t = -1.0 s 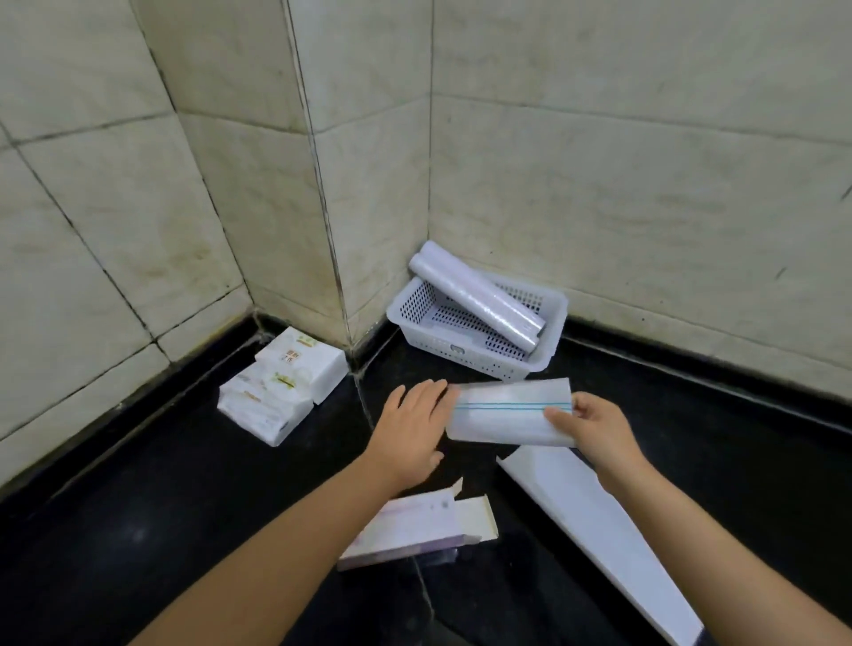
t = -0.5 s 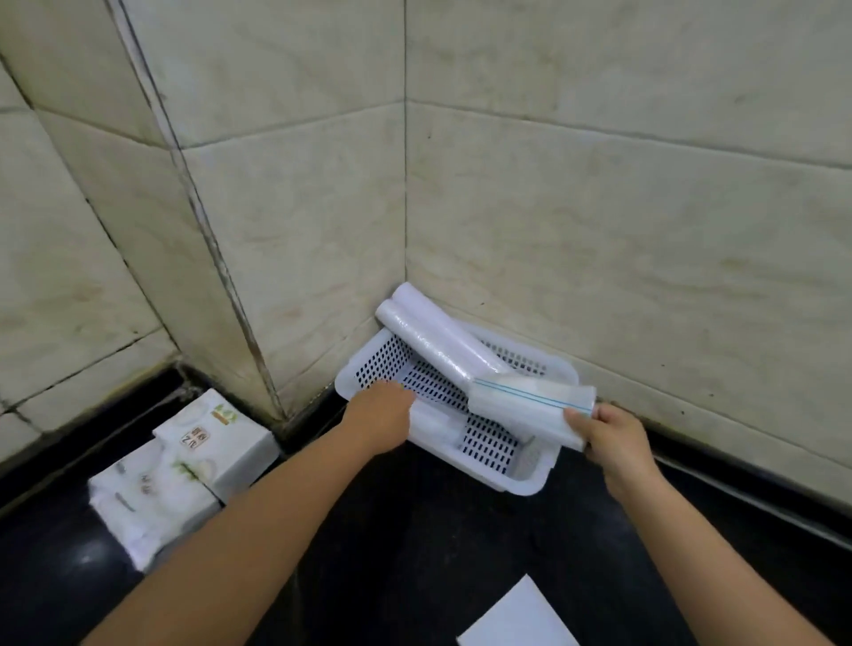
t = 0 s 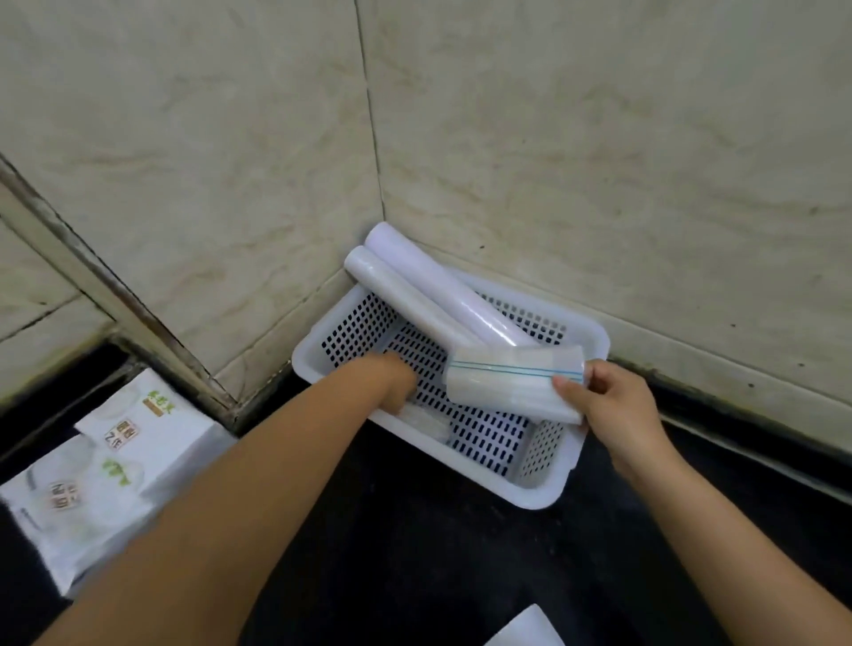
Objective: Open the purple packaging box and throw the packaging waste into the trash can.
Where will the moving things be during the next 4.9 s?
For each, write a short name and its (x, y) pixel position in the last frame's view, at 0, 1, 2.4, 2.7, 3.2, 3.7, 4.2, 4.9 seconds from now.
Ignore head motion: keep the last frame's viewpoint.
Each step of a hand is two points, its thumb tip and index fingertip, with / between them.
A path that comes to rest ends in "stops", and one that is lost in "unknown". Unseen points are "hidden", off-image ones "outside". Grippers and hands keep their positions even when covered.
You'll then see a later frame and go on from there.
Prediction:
folded zip bags with blue stripe: (515, 381) (421, 387) (383, 411) (383, 411) hidden hidden hidden hidden
white paper sheet: (527, 630) (527, 630) outside outside outside outside hidden hidden
left hand: (392, 404)/(400, 392) (378, 368)/(375, 371) outside outside unknown
right hand: (550, 376)/(563, 395) (446, 393)/(447, 400) outside outside unknown

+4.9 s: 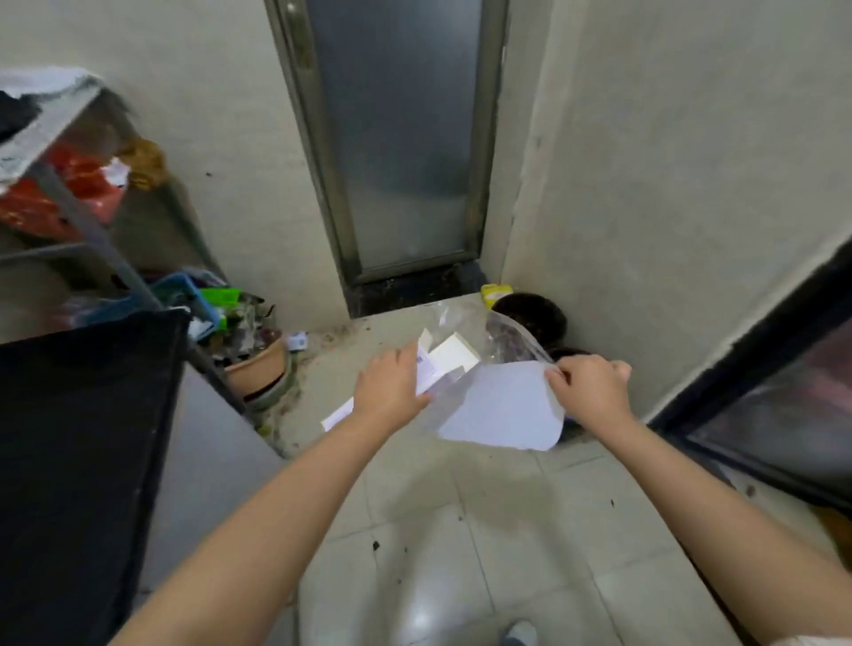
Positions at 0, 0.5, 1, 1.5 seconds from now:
pale purple packaging box: (402, 382) (546, 349) (567, 313) (564, 354)
white paper sheet: (499, 406) (664, 389) (616, 364) (586, 393)
crumpled clear plastic wrapper: (490, 337) (679, 349) (631, 344) (601, 379)
left hand: (446, 383)/(413, 356) (570, 343)/(537, 324) (572, 313)/(553, 300) (565, 363)/(551, 346)
right hand: (555, 363)/(567, 394) (707, 360)/(706, 377) (645, 338)/(643, 352) (611, 370)/(609, 378)

